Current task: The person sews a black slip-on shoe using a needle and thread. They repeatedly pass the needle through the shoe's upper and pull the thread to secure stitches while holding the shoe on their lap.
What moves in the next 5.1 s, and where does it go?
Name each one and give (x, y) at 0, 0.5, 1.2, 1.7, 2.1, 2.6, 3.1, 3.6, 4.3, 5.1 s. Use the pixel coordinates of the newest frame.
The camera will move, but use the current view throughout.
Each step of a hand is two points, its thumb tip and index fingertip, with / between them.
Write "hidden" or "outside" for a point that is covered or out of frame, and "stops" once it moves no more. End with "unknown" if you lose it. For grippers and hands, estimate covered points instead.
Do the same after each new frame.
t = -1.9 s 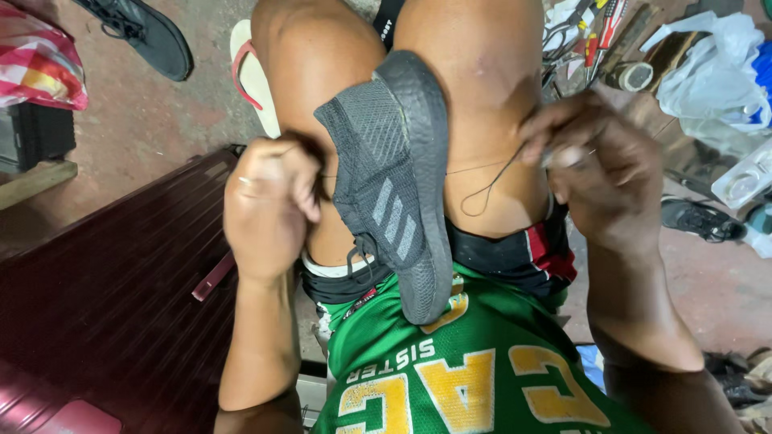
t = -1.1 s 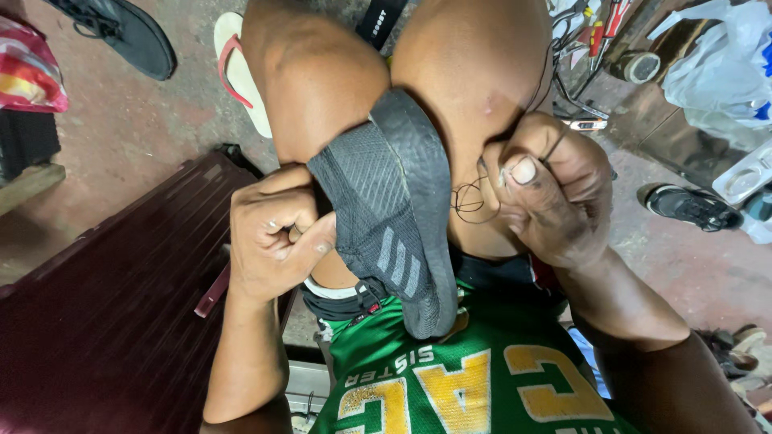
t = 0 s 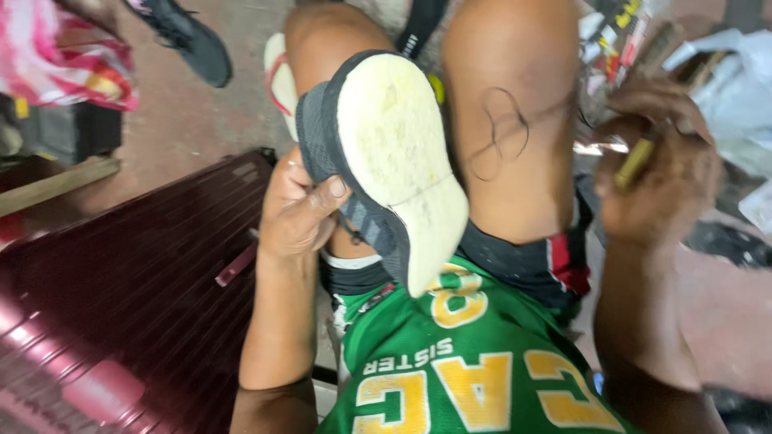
black knit shoe with grey stripes and cream sole: (386, 172) (393, 190) (386, 185) (402, 176) (410, 161) (397, 156) (370, 132) (365, 146) (402, 180) (398, 183)
sewing awl with yellowish handle: (636, 159) (556, 168) (462, 212) (517, 182) (516, 150) (513, 146) (450, 137) (445, 143) (482, 162) (481, 163)
black sewing thread: (507, 130) (508, 146) (516, 125) (511, 127) (490, 100) (295, 142) (274, 130) (267, 144) (293, 169) (312, 190)
left hand: (347, 182)/(354, 139) (336, 185)/(362, 133) (351, 176)/(365, 128) (417, 184)/(403, 138) (423, 167)/(409, 144) (411, 167)/(402, 142) (382, 144)/(371, 125) (378, 156)/(358, 128) (263, 191)/(261, 164) (294, 172)/(302, 164)
right hand: (695, 118)/(627, 122) (561, 167)/(556, 141) (426, 202)/(401, 182) (479, 175)/(457, 153) (480, 148)/(462, 134) (482, 152)/(466, 136) (438, 133)/(436, 133) (416, 141)/(425, 134) (446, 162)/(457, 156) (444, 169)/(457, 160)

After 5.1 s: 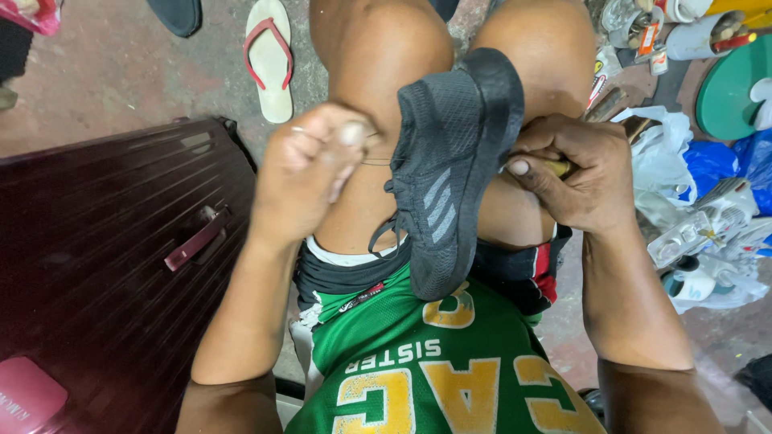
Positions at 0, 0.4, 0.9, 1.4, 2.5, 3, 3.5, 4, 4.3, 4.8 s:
black knit shoe with grey stripes and cream sole: (454, 171) (462, 166) (467, 161) (469, 156) (499, 122) (497, 147) (529, 127) (525, 161) (486, 165) (512, 140)
sewing awl with yellowish handle: (550, 165) (560, 163) (556, 158) (539, 156) (562, 143) (608, 144) (624, 195) (583, 184) (543, 196) (556, 201)
black sewing thread: (376, 162) (406, 134) (493, 123) (589, 110) (546, 133) (553, 140) (600, 160) (564, 171) (627, 146) (641, 147)
left hand: (362, 137)/(370, 131) (419, 144)/(425, 139) (423, 150)/(427, 150) (424, 145)/(399, 145) (481, 159)/(451, 122) (482, 146)/(451, 139) (597, 189)/(617, 170) (451, 141)/(446, 116) (401, 140)/(399, 100) (545, 230)/(604, 163)
right hand: (511, 164)/(521, 158) (519, 156)/(521, 150) (514, 155)/(519, 149) (516, 154)/(525, 144) (522, 151)/(581, 151) (606, 144)/(650, 158) (585, 191)/(632, 199) (544, 179)/(571, 141) (519, 203)/(530, 194) (532, 199)/(551, 182)

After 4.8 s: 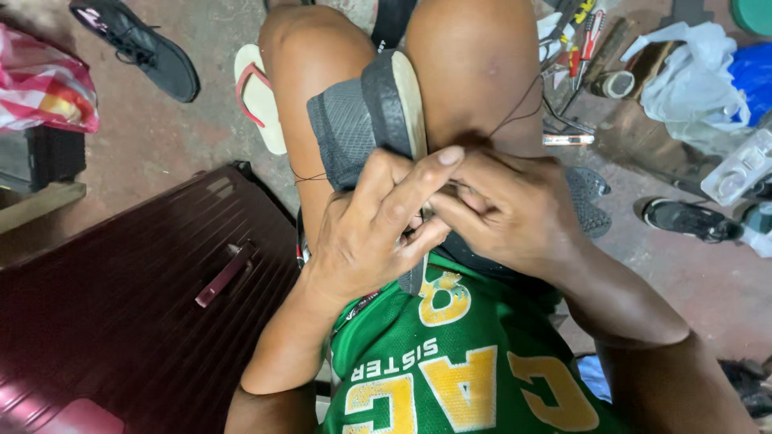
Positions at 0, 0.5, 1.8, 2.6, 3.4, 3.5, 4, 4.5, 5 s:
black knit shoe with grey stripes and cream sole: (374, 145) (362, 137) (356, 162) (352, 151) (382, 156) (382, 150) (384, 151) (382, 144) (395, 143)
sewing awl with yellowish handle: (456, 189) hidden (434, 165) (421, 150) (483, 172) (465, 156) (545, 120) (482, 97) (512, 110)
black sewing thread: (516, 115) (485, 157) (417, 147) (262, 160) (450, 145) (498, 123) (464, 127) (502, 62) (462, 115)
left hand: (454, 220)/(455, 148) (446, 221)/(428, 141) (304, 193)/(281, 184) (173, 143)/(154, 178) (335, 165)/(310, 180) (330, 155)/(299, 183) (306, 145)/(311, 135) (337, 148)/(296, 170) (331, 143)/(314, 149)
right hand: (434, 192)/(443, 172) (730, 74)/(729, 65) (378, 187)/(402, 116) (370, 171)/(391, 99) (416, 212)/(453, 108) (403, 191)/(436, 110) (533, 109)/(524, 125) (487, 73)/(485, 109) (513, 57)/(512, 90)

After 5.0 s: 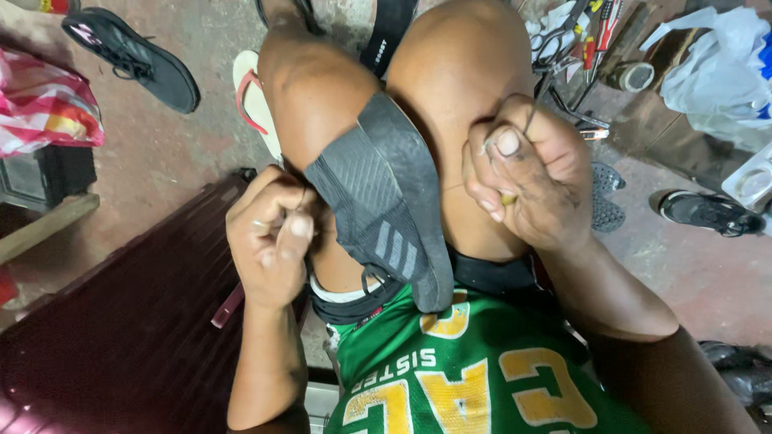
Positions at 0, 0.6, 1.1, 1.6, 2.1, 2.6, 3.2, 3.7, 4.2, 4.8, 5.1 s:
black knit shoe with grey stripes and cream sole: (391, 203) (353, 241) (359, 267) (358, 264) (363, 248) (374, 232) (363, 221) (347, 200) (346, 228) (394, 222) (394, 221)
sewing awl with yellowish handle: (507, 190) (576, 210) (418, 307) (412, 306) (452, 263) (467, 224) (479, 201) (428, 190) (434, 207) (484, 197) (477, 198)
black sewing thread: (456, 187) (451, 196) (449, 212) (445, 202) (479, 190) (454, 173) (263, 207) (258, 194) (253, 211) (286, 219) (268, 225)
left hand: (326, 210)/(309, 212) (289, 245)/(299, 176) (298, 270)/(314, 198) (312, 266)/(321, 215) (371, 256)/(349, 203) (386, 235)/(375, 208) (375, 229)/(363, 205) (363, 211)/(341, 194) (353, 231)/(339, 207) (171, 249)/(156, 238) (324, 251)/(310, 229)
right hand: (507, 142)/(507, 166) (602, 171)/(552, 171) (410, 306)/(384, 297) (399, 297)/(367, 287) (439, 255)/(410, 243) (441, 214)/(415, 203) (437, 198)/(431, 183) (410, 191)/(410, 183) (397, 202)/(408, 195) (444, 199)/(453, 192) (435, 196)/(450, 187)

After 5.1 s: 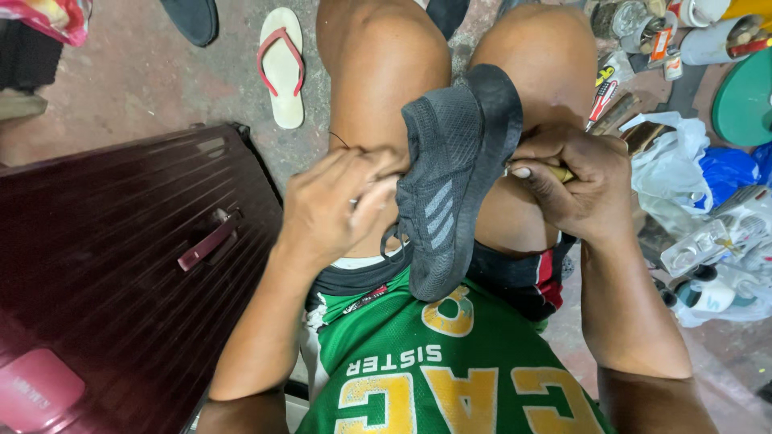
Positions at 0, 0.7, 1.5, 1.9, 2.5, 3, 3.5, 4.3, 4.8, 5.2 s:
black knit shoe with grey stripes and cream sole: (456, 181) (457, 181) (463, 174) (462, 172) (465, 164) (469, 163) (513, 166) (523, 153) (505, 148) (500, 140)
sewing awl with yellowish handle: (551, 172) (560, 173) (557, 172) (530, 168) (537, 155) (566, 153) (613, 197) (612, 219) hidden hidden
black sewing thread: (341, 142) (405, 148) (522, 135) (584, 129) (557, 143) (538, 153) (547, 167) (558, 201) (568, 177) (537, 187)
left hand: (394, 184)/(391, 156) (410, 151)/(419, 157) (423, 155)/(424, 175) (416, 156)/(406, 173) (420, 151)/(427, 160) (418, 147)/(426, 125) (488, 175)/(482, 147) (548, 204)/(573, 132) (553, 226)/(597, 140) (560, 224)/(592, 133)
right hand: (510, 163)/(524, 159) (517, 166)/(522, 157) (514, 166)/(526, 162) (506, 160)/(526, 153) (506, 153)/(543, 151) (536, 164)/(591, 159) (585, 190)/(626, 203) (564, 216)/(568, 210) (632, 160)/(643, 154) (769, 195)/(759, 190)

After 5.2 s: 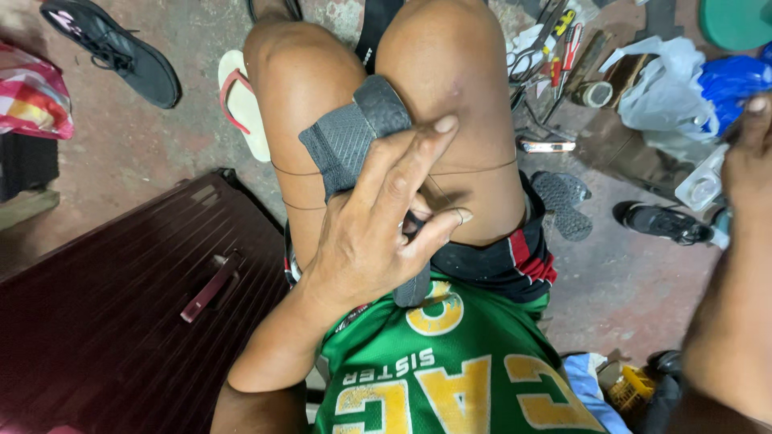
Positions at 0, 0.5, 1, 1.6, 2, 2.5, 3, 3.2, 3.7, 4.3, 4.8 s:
black knit shoe with grey stripes and cream sole: (364, 157) (371, 163) (372, 189) (367, 190) (372, 187) (372, 180) (372, 176) (369, 171) (368, 167) (358, 191) (346, 212)
sewing awl with yellowish handle: hidden hidden (457, 175) (450, 175) (507, 194) (520, 163) (502, 136) (461, 118) (458, 101) (516, 169) (429, 243)
black sewing thread: (476, 170) (454, 197) (434, 161) (289, 171) (444, 158) (445, 163) (428, 156) (423, 149) (422, 141) (443, 137) (479, 169)
left hand: (463, 218)/(436, 132) (435, 226)/(433, 169) (319, 197)/(307, 217) (254, 174)/(233, 159) (329, 186)/(307, 190) (251, 163)/(263, 188) (326, 177)/(298, 189) (324, 174)/(291, 195) (289, 162)/(262, 189) (355, 192)/(350, 166) (310, 211)/(316, 162)
right hand: (740, 113)/(731, 109) (475, 174)/(466, 144) (395, 195)/(430, 121) (391, 192)/(424, 121) (443, 219)/(467, 118) (468, 166)/(477, 167) (527, 108)/(501, 123) (479, 97)/(468, 121) (474, 81)/(472, 112) (530, 134)/(486, 122) (398, 237)/(375, 215)

